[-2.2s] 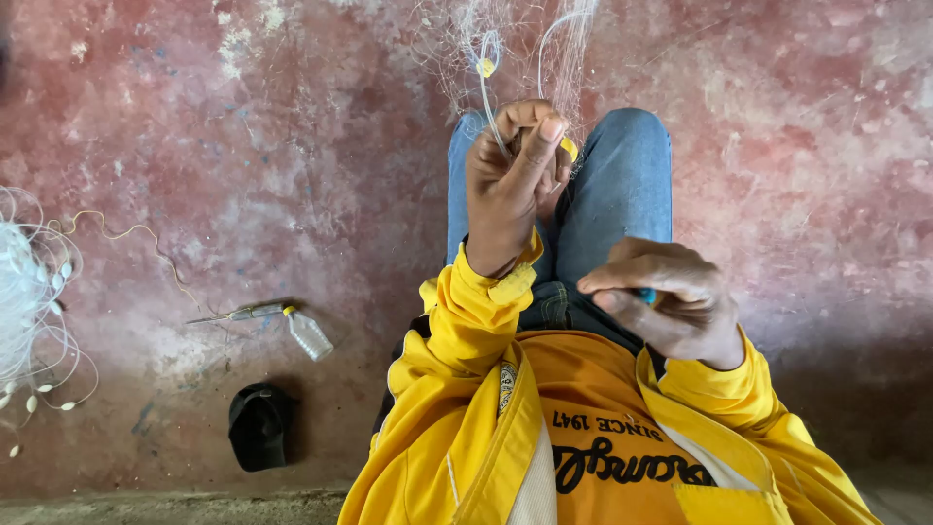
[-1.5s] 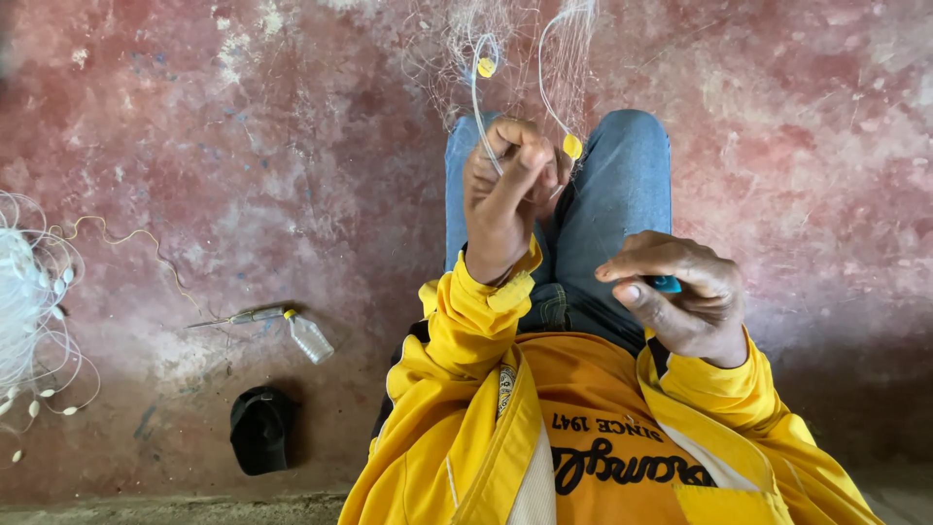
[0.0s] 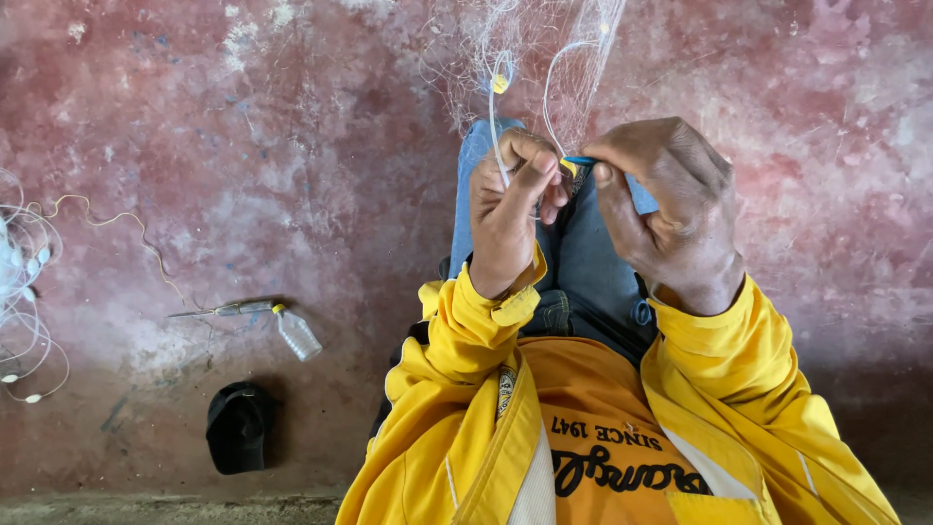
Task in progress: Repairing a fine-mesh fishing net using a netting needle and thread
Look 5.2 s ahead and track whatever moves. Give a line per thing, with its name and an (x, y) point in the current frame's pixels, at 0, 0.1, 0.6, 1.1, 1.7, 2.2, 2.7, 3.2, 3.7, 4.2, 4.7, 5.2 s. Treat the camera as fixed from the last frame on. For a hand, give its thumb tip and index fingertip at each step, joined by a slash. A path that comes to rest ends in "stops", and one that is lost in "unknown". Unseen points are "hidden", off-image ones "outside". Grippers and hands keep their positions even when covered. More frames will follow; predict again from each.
blue netting needle: (583, 160) (598, 164) (733, 260) (638, 185) (675, 228) (690, 253) (646, 292) (622, 302) (627, 318) (666, 300) (669, 190) (601, 167)
fine-mesh fishing net with yellow floats: (536, 85) (537, 84) (540, 78) (541, 77) (550, 76) (547, 79) (550, 80) (551, 81) (551, 84) (563, 83) (551, 86) (553, 90)
left hand: (547, 156)/(547, 173) (546, 152)/(549, 172) (544, 134)/(545, 156) (548, 136)/(545, 152) (554, 132)/(548, 151) (554, 130)/(559, 133) (580, 149)/(585, 131) (566, 136)/(575, 126) (583, 142)/(585, 134) (609, 183)/(585, 156) (561, 150)/(566, 176) (562, 158)/(561, 183)
right hand: (606, 160)/(589, 146) (603, 174)/(602, 141) (789, 298)/(783, 264) (595, 194)/(594, 188) (634, 232)/(628, 225) (652, 260)/(640, 247) (612, 298)/(586, 283) (583, 300)/(560, 283) (586, 311)/(564, 298) (631, 305)/(614, 283) (676, 198)/(645, 162) (607, 160)/(595, 152)

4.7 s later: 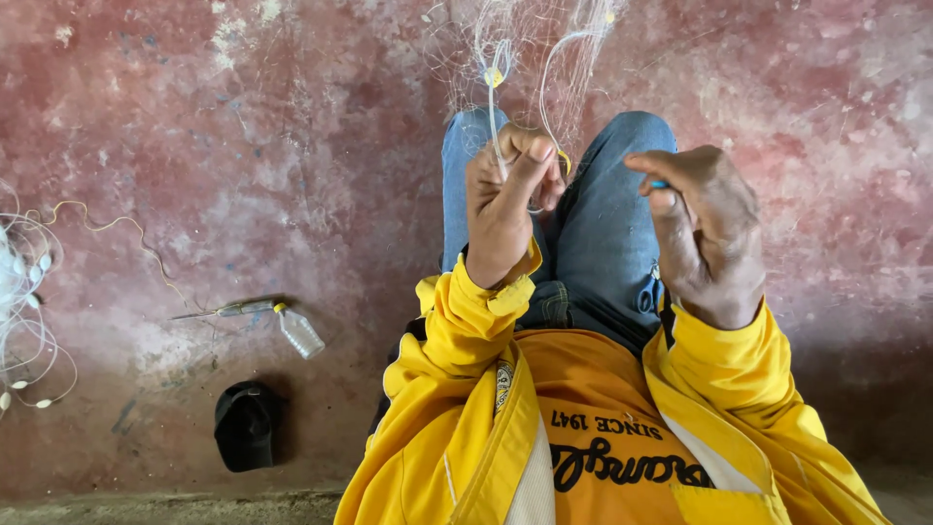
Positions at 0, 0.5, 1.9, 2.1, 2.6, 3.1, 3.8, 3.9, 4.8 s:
blue netting needle: (657, 184) (586, 162) (601, 165) (583, 161) (685, 219) (736, 192) (639, 232) stops
fine-mesh fishing net with yellow floats: (532, 79) (535, 83) (557, 82) (558, 82) (545, 82) (530, 79) stops
left hand: (545, 146)/(552, 172) (547, 154)/(547, 179) (565, 155)/(566, 179) (563, 156)/(561, 178) (549, 141)/(556, 165) (541, 138)/(542, 168) (548, 141)/(545, 164) (551, 139)/(551, 145) (543, 139)/(555, 133)
right hand: (664, 192)/(632, 154) (593, 154)/(580, 146) (593, 173)/(614, 147) (578, 172)/(574, 133) (719, 222)/(731, 221) (697, 191)/(705, 175) (602, 234)/(595, 238) stops

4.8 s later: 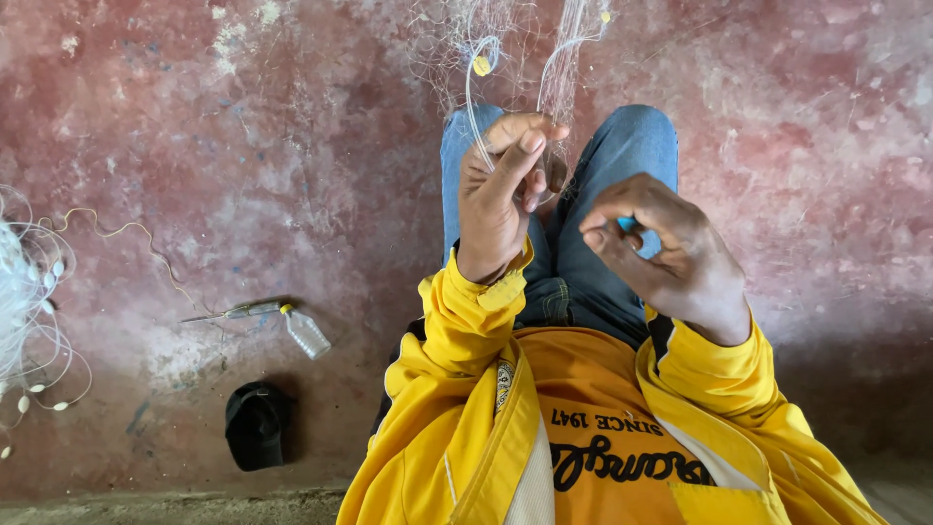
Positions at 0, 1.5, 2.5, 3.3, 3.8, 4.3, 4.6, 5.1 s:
blue netting needle: (627, 223) (644, 296) (574, 168) (597, 169) (564, 154) (558, 166) (698, 231) (655, 215)
left hand: (532, 137)/(545, 130) (550, 162)/(558, 153) (537, 161)/(539, 182) (543, 153)/(546, 180) (536, 154)/(539, 178) (535, 150)/(545, 172) (533, 144)/(537, 169) (539, 143)/(538, 159)
right hand: (593, 234)/(588, 231) (605, 297)/(588, 276) (590, 158)/(572, 154) (594, 172)/(590, 152) (575, 147)/(568, 138) (555, 169)/(548, 142) (733, 283)/(750, 254) (623, 220)/(616, 180)

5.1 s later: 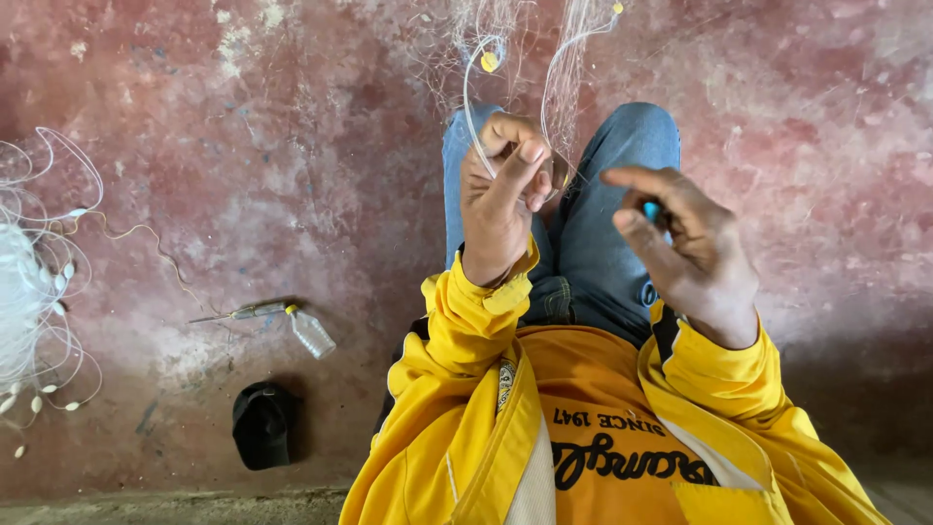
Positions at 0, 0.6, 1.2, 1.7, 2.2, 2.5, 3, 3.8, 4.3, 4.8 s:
blue netting needle: (652, 211) (655, 287) (597, 307) (612, 316) (645, 296) (632, 290) (619, 290) (601, 297) (599, 185) (551, 145)
fine-mesh fishing net with yellow floats: (528, 70) (541, 68) (539, 71) (538, 68) (554, 69) (553, 70) (557, 71) (551, 70) (549, 66) (556, 64)
left hand: (534, 141)/(533, 157) (536, 138)/(560, 125) (563, 140)/(568, 127) (557, 130)/(557, 122) (550, 163)/(540, 148) (513, 160)/(518, 151) (509, 166)/(524, 161) (573, 185)/(537, 164) (511, 142)/(519, 171) (523, 142)/(525, 188)
right hand: (620, 217)/(613, 177) (616, 292)/(601, 280) (564, 304)/(539, 295) (567, 304)/(542, 291) (604, 297)/(585, 272) (596, 288)/(576, 265) (582, 289)/(563, 273) (567, 309)/(549, 286) (604, 192)/(574, 168) (567, 143)/(548, 127)

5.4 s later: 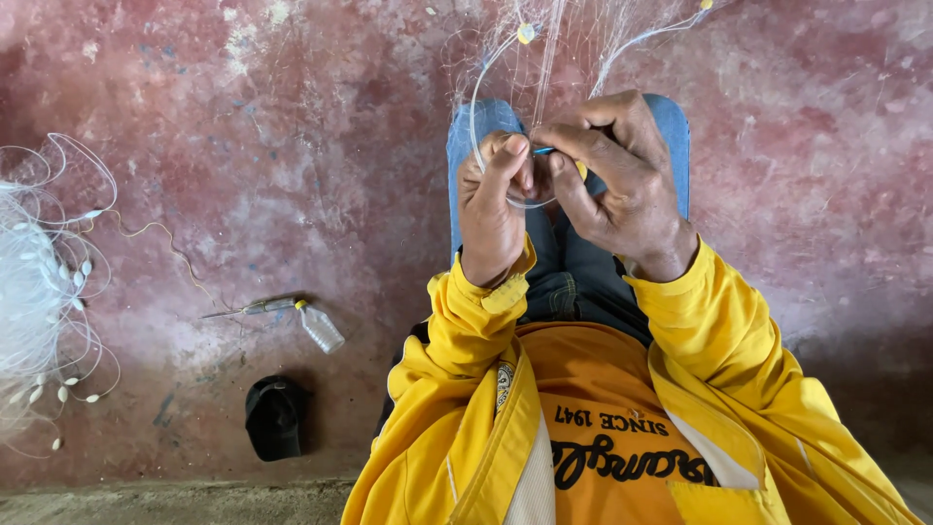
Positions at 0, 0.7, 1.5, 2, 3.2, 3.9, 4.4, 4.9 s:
blue netting needle: (545, 150) (558, 154) (746, 156) (658, 211) (641, 289) (594, 218) (562, 170) (562, 163)
fine-mesh fishing net with yellow floats: (545, 64) (539, 64) (517, 72) (519, 75) (538, 70) (523, 72) (533, 73) (533, 72)
left hand: (518, 139)/(518, 187) (523, 142)/(526, 176) (512, 150)/(514, 180) (504, 142)/(514, 179) (524, 150)/(522, 176) (500, 150)/(519, 183) (505, 151)/(538, 199) (500, 148)/(541, 198)
right hand: (557, 147)/(540, 129) (563, 170)/(554, 133) (766, 148)/(740, 149) (620, 225)/(615, 222) (604, 308)/(574, 277) (618, 202)/(606, 197) (579, 168)/(570, 157) (575, 160)/(570, 151)

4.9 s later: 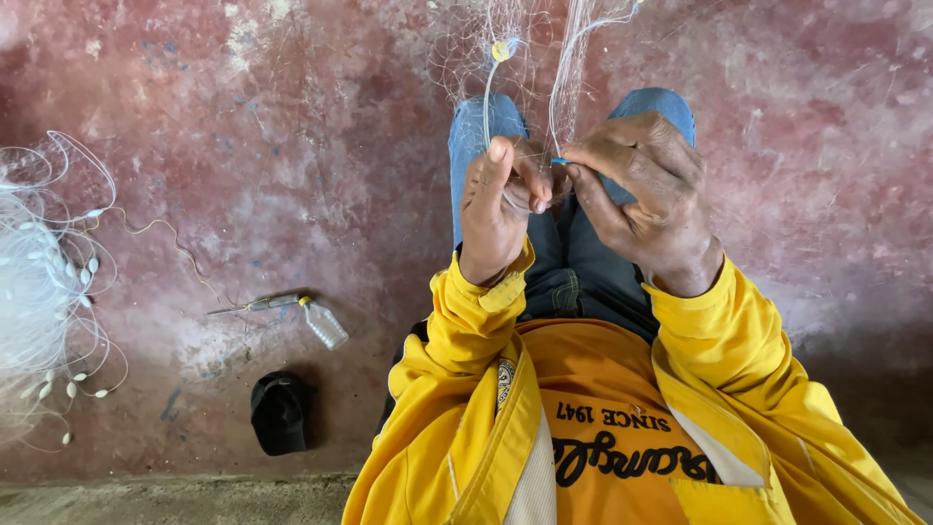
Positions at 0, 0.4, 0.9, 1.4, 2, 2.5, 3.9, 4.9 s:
blue netting needle: (561, 160) (576, 166) (626, 172) (717, 151) (640, 262) (609, 264) (600, 246) (616, 233)
left hand: (499, 146)/(541, 195) (507, 144)/(553, 199) (502, 139)/(551, 181) (515, 137)/(521, 177) (550, 142)/(512, 174) (508, 142)/(510, 159) (504, 158)/(529, 146) (494, 141)/(519, 120)
right hand: (575, 157)/(570, 148) (587, 168)/(589, 157) (674, 176)/(669, 173) (691, 162)/(676, 144) (604, 270)/(590, 257) (580, 268)/(557, 257) (572, 260)/(556, 230) (587, 246)/(576, 217)

